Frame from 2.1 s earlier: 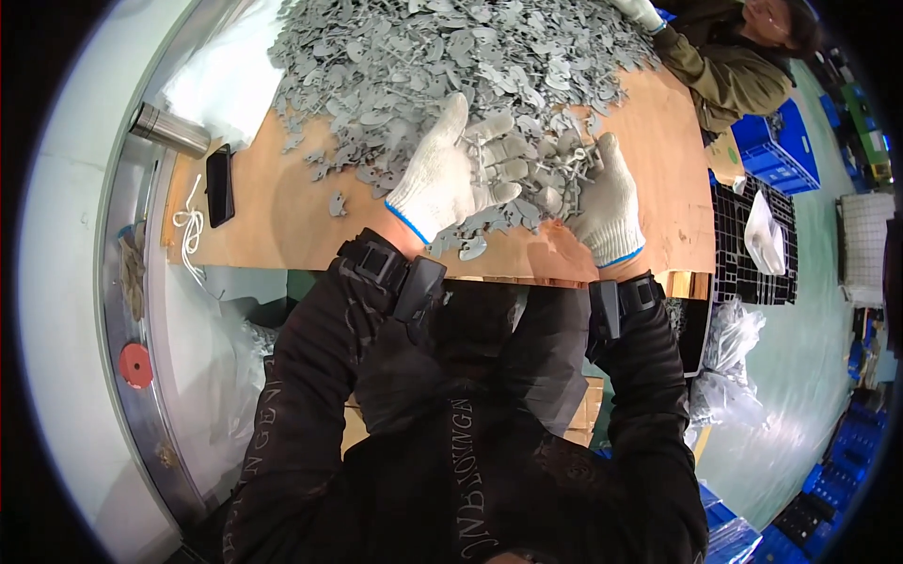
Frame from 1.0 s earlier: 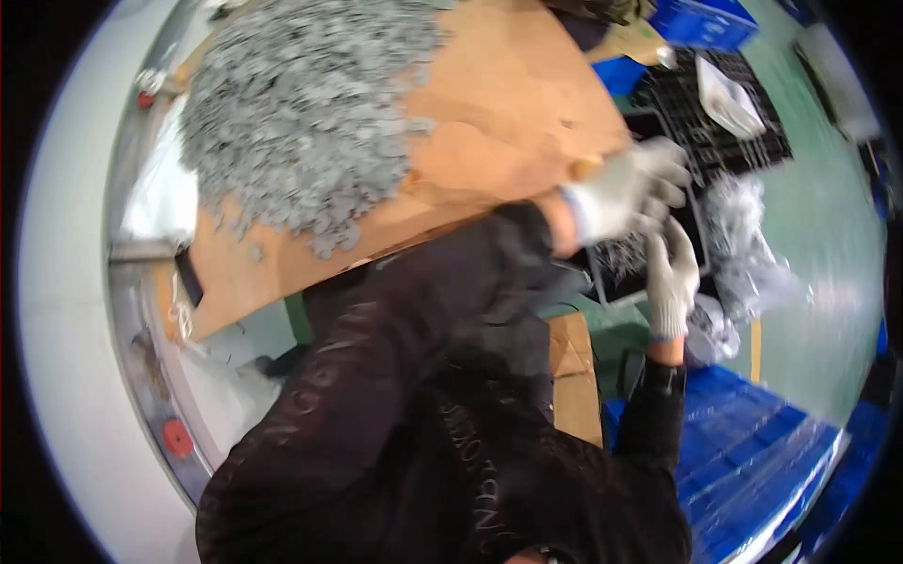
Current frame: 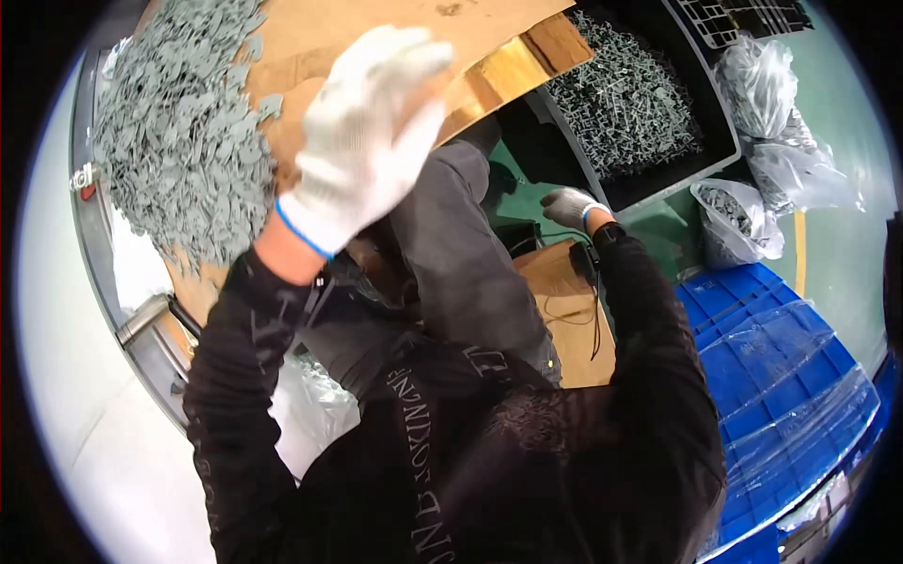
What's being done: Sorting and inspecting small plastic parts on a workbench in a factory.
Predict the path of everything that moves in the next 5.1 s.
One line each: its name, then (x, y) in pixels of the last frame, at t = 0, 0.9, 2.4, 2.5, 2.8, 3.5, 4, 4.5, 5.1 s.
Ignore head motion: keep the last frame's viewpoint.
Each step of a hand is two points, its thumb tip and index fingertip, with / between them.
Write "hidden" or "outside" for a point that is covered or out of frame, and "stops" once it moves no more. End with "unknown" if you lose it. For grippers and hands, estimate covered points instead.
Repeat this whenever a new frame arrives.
bunch of grey plastic sprues: hidden hidden hidden hidden (178, 209) (182, 209) (185, 209) (197, 215) (204, 204)
left hand: (428, 102)/(444, 44) (439, 153)/(429, 129) (195, 173)/(196, 158) (180, 180)/(180, 167) (158, 207)/(163, 192) (206, 166)/(208, 161) (163, 189)/(177, 183) (173, 199)/(181, 188) (161, 190)/(186, 168)
right hand: (543, 213)/(543, 205) (504, 202)/(500, 195) (351, 124)/(315, 101) (235, 156)/(218, 156) (192, 155)/(184, 152) (194, 143)/(208, 127) (191, 119)/(191, 125) (168, 158)/(170, 150) (178, 181)/(188, 158)

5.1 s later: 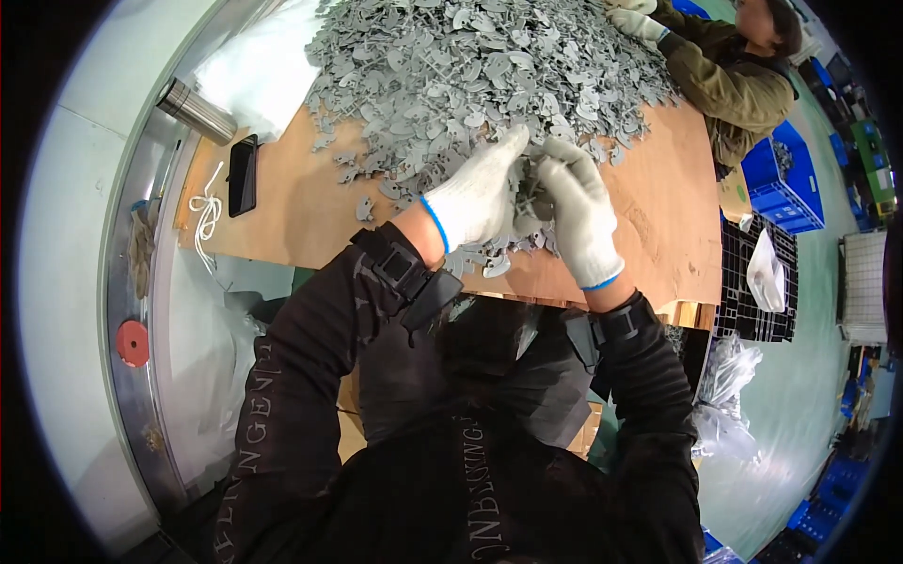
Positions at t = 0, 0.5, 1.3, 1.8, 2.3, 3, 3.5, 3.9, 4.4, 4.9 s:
bunch of grey plastic sprues: (523, 186) (531, 204) (642, 238) hidden hidden hidden hidden hidden hidden hidden
bunch of grey plastic sprues: hidden hidden hidden hidden hidden (416, 111) hidden hidden hidden (391, 117)
left hand: (526, 131)/(554, 157) (525, 151)/(547, 165) (583, 198)/(582, 218) (431, 122)/(428, 109) (427, 99)/(431, 89) (427, 88)/(433, 78) (452, 95)/(449, 89) (456, 92)/(457, 87) (424, 123)/(437, 112) (397, 108)/(407, 100)
right hand: (557, 161)/(547, 147) (529, 224)/(537, 180) (654, 221)/(640, 214) (699, 364)/(698, 363) (614, 199)/(612, 174) (540, 111)/(537, 97) (509, 97)/(515, 95) (506, 108)/(515, 112) (485, 98)/(499, 88) (517, 99)/(515, 103)

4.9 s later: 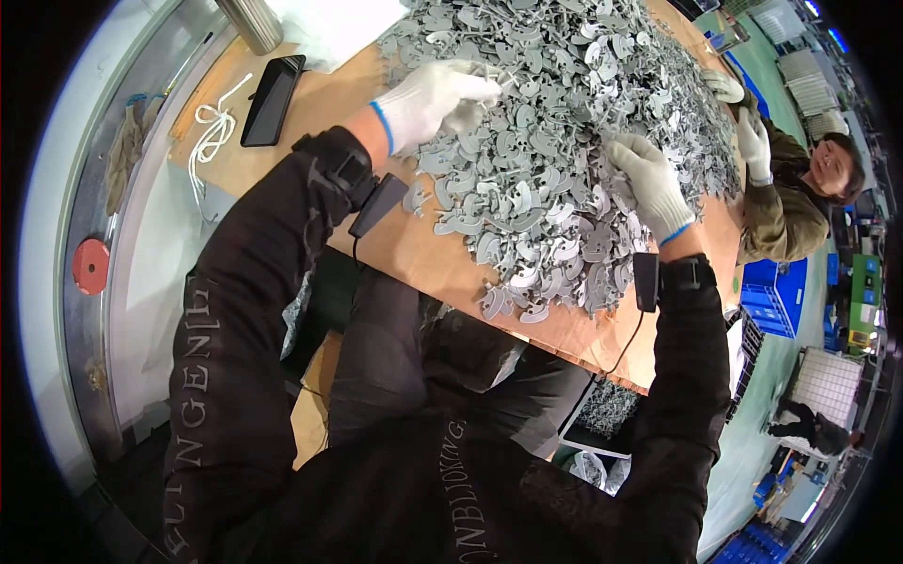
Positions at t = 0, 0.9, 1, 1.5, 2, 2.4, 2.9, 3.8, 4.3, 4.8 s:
bunch of grey plastic sprues: (477, 102) (481, 129) (475, 130) (359, 78) (587, 328) (643, 434) hidden hidden hidden hidden
bunch of grey plastic sprues: hidden hidden hidden (636, 257) (656, 382) (637, 457) hidden hidden hidden hidden
left hand: (490, 96)/(500, 91) (449, 90)/(491, 113) (438, 85)/(485, 111) (347, 26)/(380, 49) (608, 253)/(621, 314) (674, 394)/(661, 432) (650, 418)/(651, 410) (541, 229)/(544, 186) (589, 148)/(584, 137) (598, 130)/(588, 125)
right hand: (612, 144)/(604, 145) (577, 130)/(580, 130) (578, 130)/(588, 129) (645, 222)/(641, 226) (662, 374)/(650, 371) (653, 448)/(648, 444) (638, 437)/(637, 431) (591, 344)/(618, 318) (602, 270)/(633, 254) (601, 273)/(627, 261)

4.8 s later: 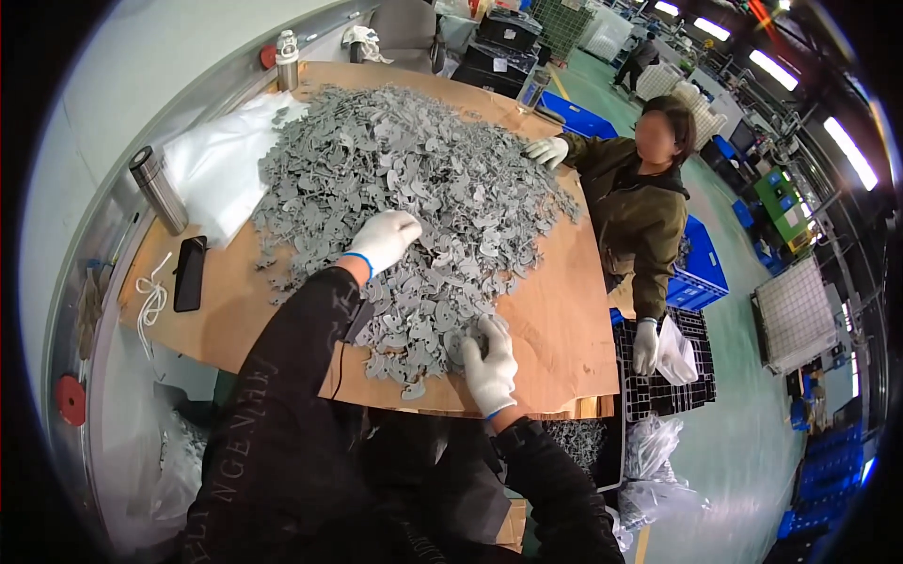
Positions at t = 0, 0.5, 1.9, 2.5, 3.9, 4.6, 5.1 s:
bunch of grey plastic sprues: hidden hidden (326, 272) hidden hidden (335, 276) (328, 322)
left hand: (416, 233)/(411, 234) (373, 242)/(371, 240) (322, 246)/(331, 238) (327, 250)/(335, 243) (403, 227)/(398, 224) (344, 245)/(350, 255) (330, 292)/(338, 301)
right hand: (464, 339)/(484, 321) (476, 273)/(478, 259) (414, 235)/(415, 217) (362, 259)/(370, 244) (481, 230)/(479, 223) (485, 269)/(482, 270) (445, 246)/(451, 235)

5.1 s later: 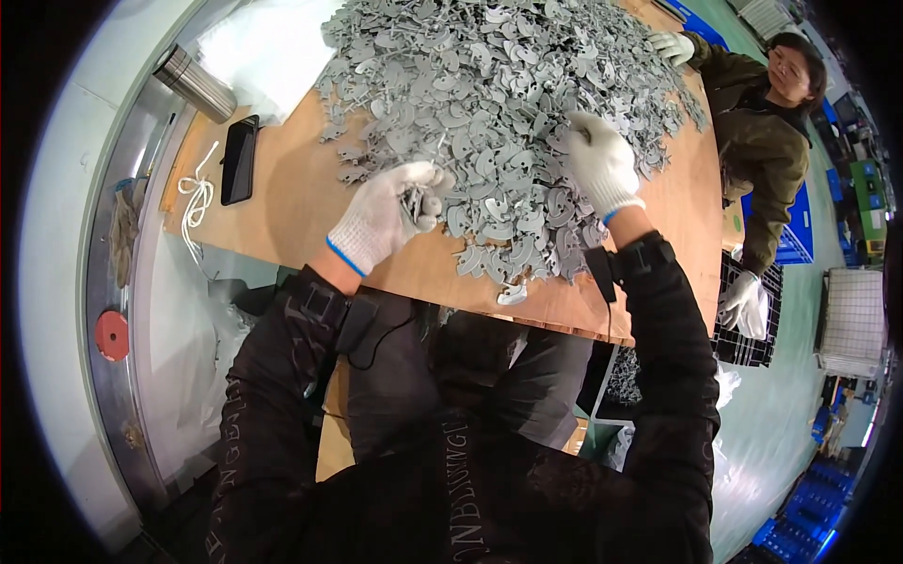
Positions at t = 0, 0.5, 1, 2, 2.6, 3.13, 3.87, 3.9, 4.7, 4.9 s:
bunch of grey plastic sprues: (416, 202) (387, 209) (390, 199) (396, 199) (390, 206) (384, 217) (377, 221) (378, 220) (364, 229) (384, 230)
bunch of grey plastic sprues: hidden hidden hidden hidden (550, 103) (470, 146) (522, 124) (528, 126) (502, 125) (558, 177)
left hand: (421, 164)/(430, 176) (391, 175)/(399, 186) (384, 170)/(398, 181) (384, 168)/(404, 178) (378, 177)/(393, 184) (372, 190)/(385, 196) (367, 195)/(378, 205) (368, 194)/(379, 204) (353, 201)/(364, 209) (376, 202)/(388, 212)
right hand: (570, 124)/(576, 112) (614, 147)/(611, 140) (566, 157)/(568, 133) (539, 110)/(533, 87) (552, 101)/(552, 93) (476, 148)/(467, 132) (509, 137)/(507, 123) (516, 136)/(515, 121) (490, 130)/(497, 120) (548, 146)/(545, 142)

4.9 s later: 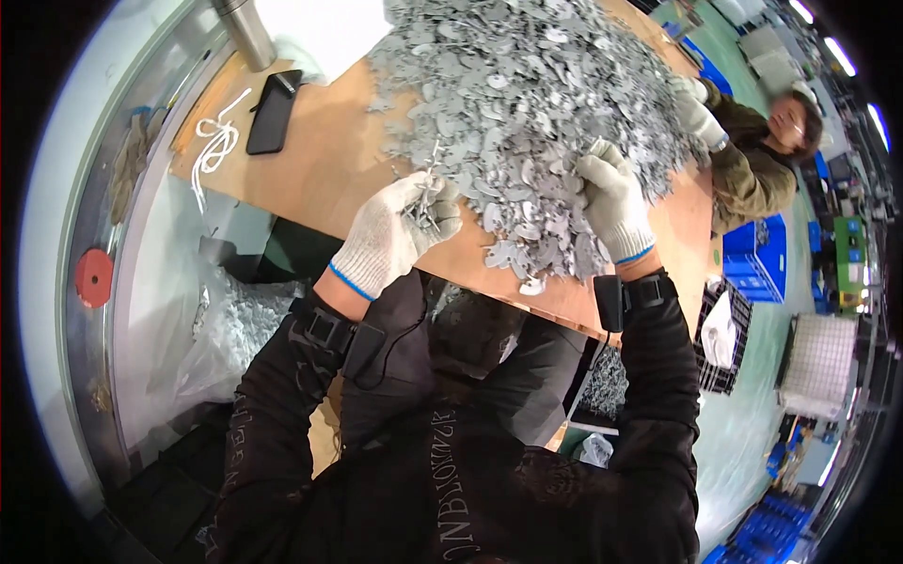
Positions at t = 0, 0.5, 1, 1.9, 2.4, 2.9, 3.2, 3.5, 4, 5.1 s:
bunch of grey plastic sprues: (425, 206) (553, 297) (586, 335) (602, 345) hidden hidden hidden hidden hidden hidden
bunch of grey plastic sprues: (584, 186) (678, 331) hidden hidden hidden hidden hidden hidden hidden hidden
left hand: (421, 178)/(433, 189) (563, 266)/(570, 282) (598, 307)/(605, 324) (617, 324)/(621, 338) (680, 411)/(671, 386) (680, 383)/(686, 372) (668, 437)/(674, 423) (649, 415)/(658, 402) (542, 252)/(558, 215) (492, 250)/(504, 232)
right hand: (582, 157)/(577, 154) (691, 341)/(681, 307) (656, 398)/(669, 392) (622, 385)/(626, 378) (577, 422)/(577, 419) (572, 402)/(572, 395) (572, 425)/(571, 424) (568, 424)/(568, 420) (591, 306)/(594, 296) (590, 286)/(587, 269)

